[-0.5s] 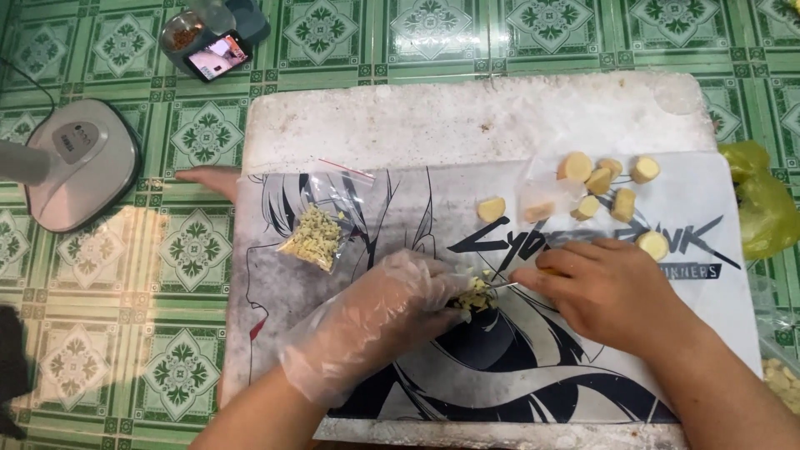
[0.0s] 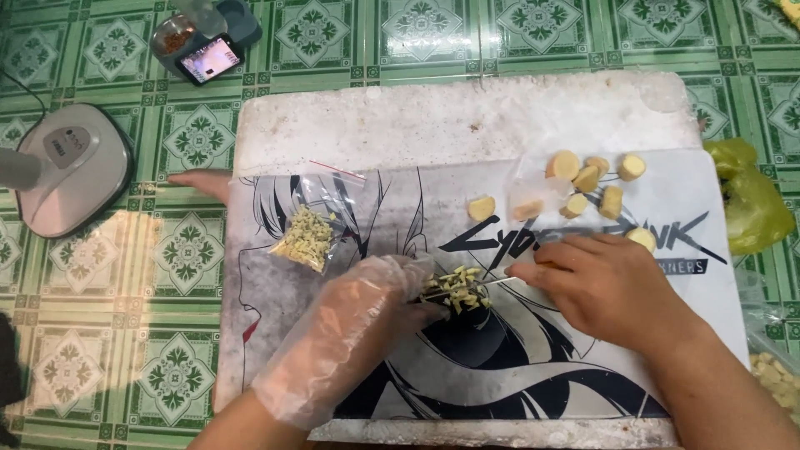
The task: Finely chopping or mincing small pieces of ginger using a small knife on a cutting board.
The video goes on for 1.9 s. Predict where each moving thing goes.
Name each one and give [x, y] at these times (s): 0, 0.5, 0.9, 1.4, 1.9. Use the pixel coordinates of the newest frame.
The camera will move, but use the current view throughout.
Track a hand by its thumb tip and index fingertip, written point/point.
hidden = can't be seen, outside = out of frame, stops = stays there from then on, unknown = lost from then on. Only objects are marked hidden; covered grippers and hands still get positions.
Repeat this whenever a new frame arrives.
left hand: [430, 313]/[434, 268] [436, 301]/[459, 279] [432, 315]/[443, 257] [442, 303]/[456, 266] [439, 304]/[441, 260]
right hand: [537, 275]/[519, 264] [552, 280]/[533, 278] [545, 270]/[526, 261] [534, 273]/[515, 260] [531, 271]/[515, 262]

